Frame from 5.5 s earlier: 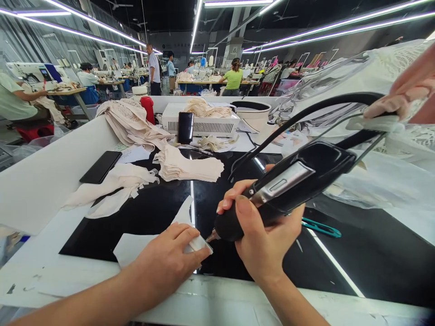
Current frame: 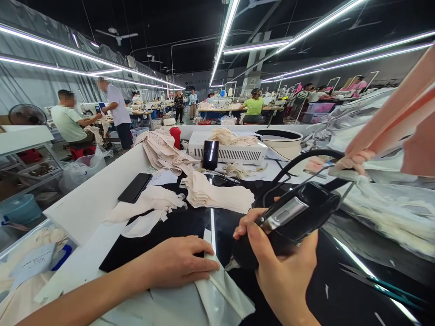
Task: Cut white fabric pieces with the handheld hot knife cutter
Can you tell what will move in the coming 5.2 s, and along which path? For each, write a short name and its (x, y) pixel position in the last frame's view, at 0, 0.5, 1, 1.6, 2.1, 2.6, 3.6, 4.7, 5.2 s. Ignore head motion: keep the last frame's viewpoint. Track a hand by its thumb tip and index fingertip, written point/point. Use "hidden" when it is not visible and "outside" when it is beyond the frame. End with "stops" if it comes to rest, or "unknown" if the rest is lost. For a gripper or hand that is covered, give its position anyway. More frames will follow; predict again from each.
black handheld hot knife cutter: (285, 222) (287, 226) (278, 215) (261, 206) (255, 200) (302, 215) (422, 226) stops
white fabric piece: (204, 294) (205, 305) (205, 306) (205, 306) (208, 305) (215, 293) (207, 292) (223, 318) outside
teal thread snips: (384, 289) (384, 289) (384, 289) (384, 289) (384, 289) (384, 289) (384, 289) outside outside
left hand: (211, 275)/(216, 267) (209, 280)/(216, 273) (205, 280)/(217, 275) (207, 282)/(218, 273) (208, 282)/(219, 272) (208, 264)/(216, 259) (221, 271)/(214, 279) (264, 300)/(236, 291) (268, 310)/(233, 303)
right hand: (244, 217)/(270, 215) (244, 221)/(275, 216) (237, 213)/(268, 213) (231, 207)/(260, 204) (228, 201)/(254, 201) (261, 208)/(286, 205) (395, 321)/(370, 290) outside/(389, 319) unknown

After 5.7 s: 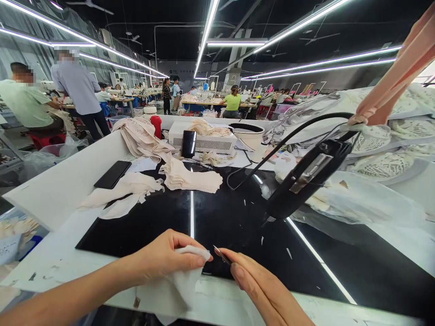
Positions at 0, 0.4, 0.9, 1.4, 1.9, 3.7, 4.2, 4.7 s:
white fabric piece: (181, 283) (172, 288) (170, 291) (171, 292) (170, 295) hidden (184, 284) (182, 267)
teal thread snips: (228, 262) (217, 264) (212, 267) (211, 267) (209, 266) (265, 253) (291, 231) (292, 230)
left hand: (210, 266)/(210, 264) (208, 267)/(212, 268) (204, 268)/(210, 275) (207, 270)/(212, 276) (205, 269)/(203, 286) unknown
right hand: (232, 263)/(215, 251) (225, 269)/(206, 254) (217, 268)/(199, 257) (216, 266)/(201, 269) (214, 267)/(199, 262) (270, 258)/(263, 245) (273, 248)/(265, 230) (188, 258)/(193, 276)

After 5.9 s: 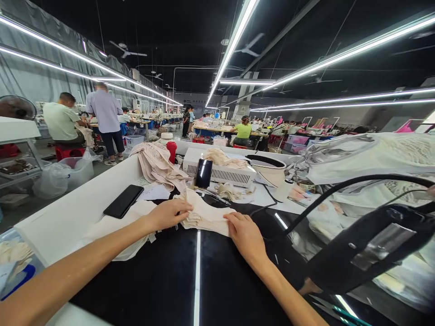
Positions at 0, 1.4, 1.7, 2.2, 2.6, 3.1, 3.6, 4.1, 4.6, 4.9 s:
white fabric piece: (126, 220) (139, 218) (140, 232) (181, 289) outside outside outside outside outside outside
left hand: (187, 214)/(194, 212) (145, 204)/(146, 210) (153, 215)/(154, 222) (179, 259)/(176, 268) (199, 272)/(178, 282) (206, 276)/(182, 284) (197, 284)/(174, 293) (202, 286)/(186, 295) (210, 285)/(215, 293) (211, 322)/outside
right hand: (231, 220)/(221, 217) (210, 262)/(195, 263) (186, 255)/(182, 245) (186, 261)/(182, 265) (186, 298)/(182, 287) outside outside outside outside outside

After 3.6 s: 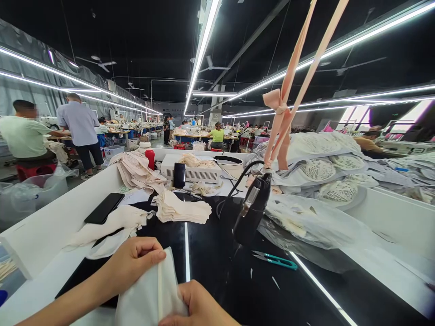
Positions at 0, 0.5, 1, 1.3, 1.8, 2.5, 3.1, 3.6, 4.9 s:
black handheld hot knife cutter: (252, 208) (252, 208) (252, 208) (252, 208) (252, 208) (262, 210) (227, 205) (211, 200) (211, 201)
white fabric piece: (152, 294) (159, 293) (185, 293) (194, 294) (190, 295) (175, 312) (171, 312) (168, 310) (165, 314)
left hand: (168, 252)/(154, 267) (175, 258)/(165, 270) (185, 261)/(190, 267) (188, 291)/(195, 292) (183, 291)/(196, 294) (194, 294)/(201, 306) (200, 291)/(196, 308) (196, 287)/(198, 308) (195, 291)/(202, 298)
right hand: outside outside (208, 295)/(219, 315) (218, 295)/(219, 309) (226, 315)/(217, 310) (255, 241)/(262, 216) (221, 215)/(232, 212) (219, 216)/(224, 205) (215, 217)/(221, 202)

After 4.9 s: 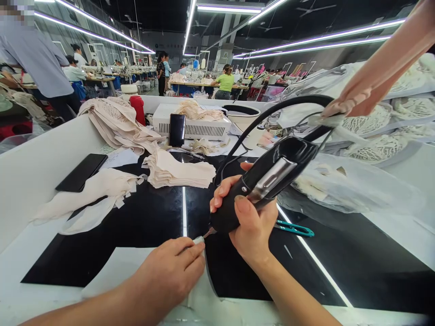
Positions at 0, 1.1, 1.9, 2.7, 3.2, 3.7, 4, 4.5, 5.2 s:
black handheld hot knife cutter: (265, 183) (260, 184) (257, 185) (272, 188) (294, 192) (289, 196) (288, 196) (289, 196) (293, 196)
white fabric piece: (162, 279) (160, 279) (160, 277) (173, 245) (144, 252) (141, 249) stops
left hand: (195, 258)/(202, 261) (194, 256)/(202, 258) (197, 255)/(201, 260) (182, 222)/(184, 224) (207, 261)/(208, 258) (207, 276)/(212, 251) (206, 274)/(210, 250) (208, 273)/(211, 251) (209, 271)/(212, 250)
right hand: (234, 192)/(241, 166) (228, 192)/(238, 167) (225, 196)/(234, 174) (240, 187)/(250, 172) (253, 197)/(269, 181) (252, 203)/(264, 189) (250, 201)/(261, 191) (249, 202)/(264, 194) (254, 202)/(267, 193)

